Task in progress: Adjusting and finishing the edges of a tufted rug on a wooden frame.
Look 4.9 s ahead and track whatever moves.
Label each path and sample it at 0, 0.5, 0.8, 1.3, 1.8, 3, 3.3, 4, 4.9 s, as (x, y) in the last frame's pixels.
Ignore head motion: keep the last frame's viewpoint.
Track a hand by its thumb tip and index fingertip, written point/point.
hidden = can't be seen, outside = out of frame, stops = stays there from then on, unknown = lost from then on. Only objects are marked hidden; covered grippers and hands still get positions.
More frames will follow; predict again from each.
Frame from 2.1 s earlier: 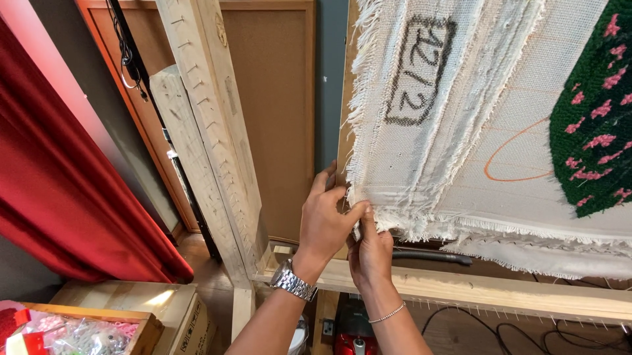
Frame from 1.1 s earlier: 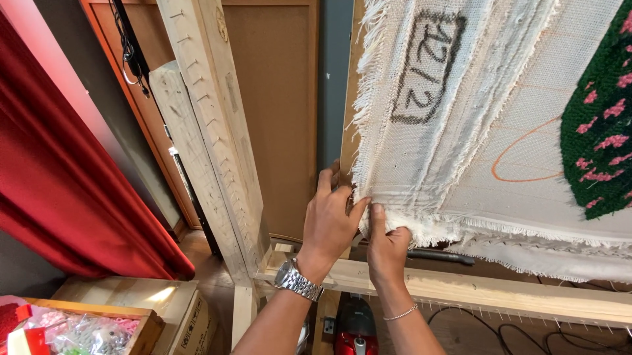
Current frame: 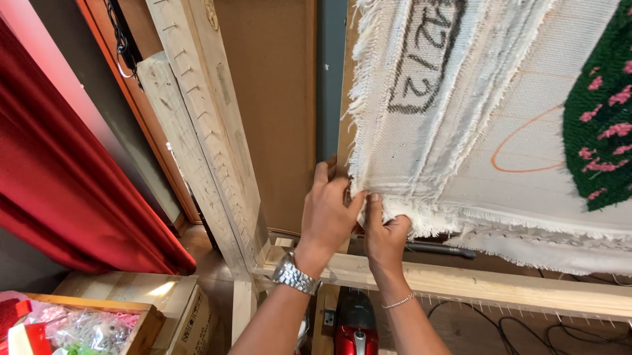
left hand: (363, 190)/(350, 188) (376, 187)/(354, 192) (378, 185)/(358, 200) (377, 185)/(364, 199) (368, 183)/(357, 197) (370, 182)/(357, 194) (378, 178)/(358, 170) (380, 176)/(366, 190) (375, 177)/(361, 188)
right hand: (374, 195)/(361, 202) (373, 197)/(359, 211) (375, 195)/(360, 202) (377, 194)/(362, 201) (374, 197)/(364, 219) (380, 184)/(383, 187) stops

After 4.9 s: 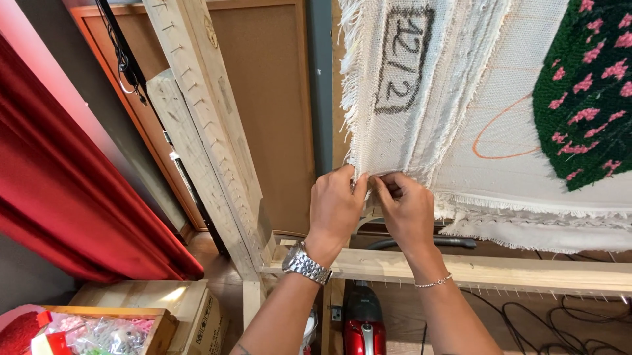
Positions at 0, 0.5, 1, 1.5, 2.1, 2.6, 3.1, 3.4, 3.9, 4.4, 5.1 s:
left hand: (367, 174)/(354, 185) (371, 175)/(355, 188) (365, 173)/(355, 183) (361, 170)/(354, 175) (372, 164)/(348, 172) (373, 158)/(356, 176) (367, 160)/(351, 175) (368, 161)/(354, 174) (380, 160)/(362, 173) (371, 163)/(360, 179) (363, 160)/(353, 170)
right hand: (374, 180)/(376, 181) (375, 181)/(377, 182) (373, 177)/(375, 179) (372, 172)/(375, 180) stops

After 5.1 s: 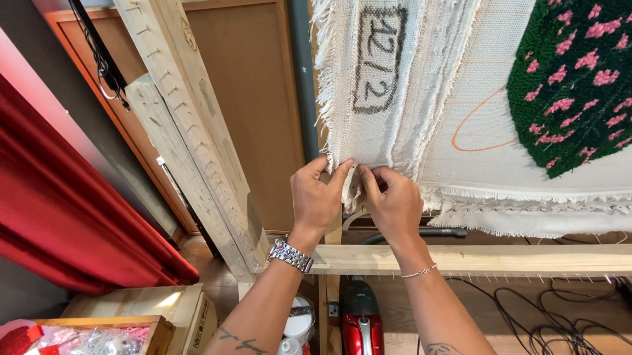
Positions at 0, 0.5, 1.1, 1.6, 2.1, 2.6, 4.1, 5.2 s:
white backing cloth with tufted green and pink leaves: (464, 98) (464, 98) (469, 98) (469, 98) (472, 96) (475, 94) (469, 98) (480, 96)
left hand: (351, 160)/(342, 171) (347, 158)/(342, 163) (349, 156)/(338, 168) (357, 155)/(340, 166) (362, 147)/(340, 171) (361, 146)/(344, 172) (349, 147)/(341, 154) (363, 137)/(343, 160)
right hand: (361, 168)/(365, 177) (360, 167)/(360, 181) (358, 157)/(362, 164) (360, 156)/(365, 167) (361, 157)/(366, 166) (361, 155)/(364, 164) (359, 151)/(368, 170) (355, 160)/(364, 148)

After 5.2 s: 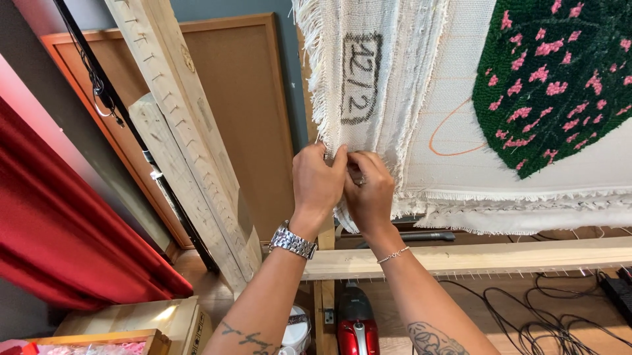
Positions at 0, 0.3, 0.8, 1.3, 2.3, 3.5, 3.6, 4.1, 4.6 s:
white backing cloth with tufted green and pink leaves: (444, 107) (444, 107) (443, 110) (441, 108) (450, 108) (446, 110) (447, 111) (453, 112) (460, 111)
left hand: (346, 145)/(329, 167) (348, 145)/(329, 169) (339, 150)/(327, 161) (335, 146)/(326, 152) (347, 137)/(330, 154) (338, 136)/(329, 140) (338, 136)/(325, 145) (342, 132)/(332, 134) (350, 127)/(323, 153)
right hand: (340, 167)/(348, 156) (339, 167)/(347, 156) (338, 165)/(343, 158) (342, 163)/(344, 155) (340, 153)/(347, 148) (350, 144)/(351, 140) (349, 143)/(349, 140) (344, 147)/(346, 135) (345, 146)/(351, 137)

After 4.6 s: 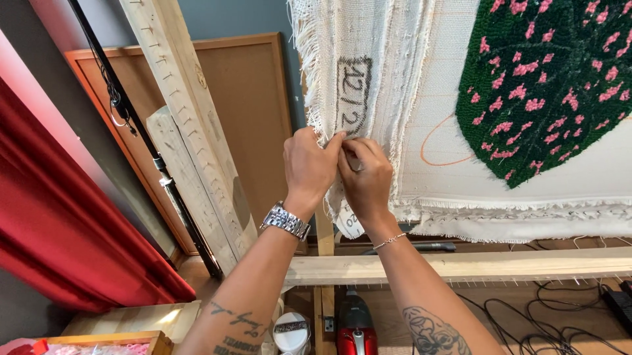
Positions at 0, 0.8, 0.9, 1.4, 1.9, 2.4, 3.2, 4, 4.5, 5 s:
white backing cloth with tufted green and pink leaves: (440, 118) (434, 114) (433, 113) (432, 115) (438, 117) (444, 115) (443, 117) (433, 116) (443, 113) (468, 102)
left hand: (343, 132)/(318, 155) (333, 129)/(321, 142) (332, 130)/(319, 145) (332, 128)/(319, 137) (342, 127)/(320, 144) (342, 123)/(322, 143) (341, 124)/(314, 147) (329, 119)/(317, 132) (330, 115)/(319, 114) (348, 105)/(325, 108)
right hand: (338, 149)/(344, 142) (335, 144)/(339, 140) (337, 145)/(340, 139) (341, 130)/(344, 131) (329, 143)/(336, 136) (331, 139)/(340, 135) (333, 138)/(340, 136) (340, 125)/(341, 128) (340, 120)/(343, 128) (437, 125)/(493, 96)

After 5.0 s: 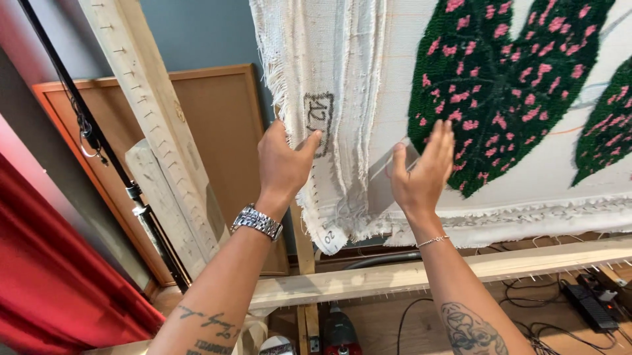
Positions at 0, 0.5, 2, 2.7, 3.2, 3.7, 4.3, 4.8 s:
white backing cloth with tufted green and pink leaves: (420, 128) (427, 132) (406, 126) (408, 125) (410, 125) stops
left hand: (319, 132)/(298, 135) (316, 132)/(300, 136) (301, 139)/(288, 143) (308, 141)/(290, 124) (317, 141)/(299, 125) (318, 143)/(301, 133) (315, 143)/(305, 135) (315, 138)/(293, 129)
right hand: (399, 146)/(442, 120) (528, 142)/(548, 142) (313, 121)/(277, 120) (309, 132)/(310, 122) (308, 133)/(313, 127) (306, 132)/(306, 140) (307, 134)/(315, 135) (315, 120)/(310, 117)

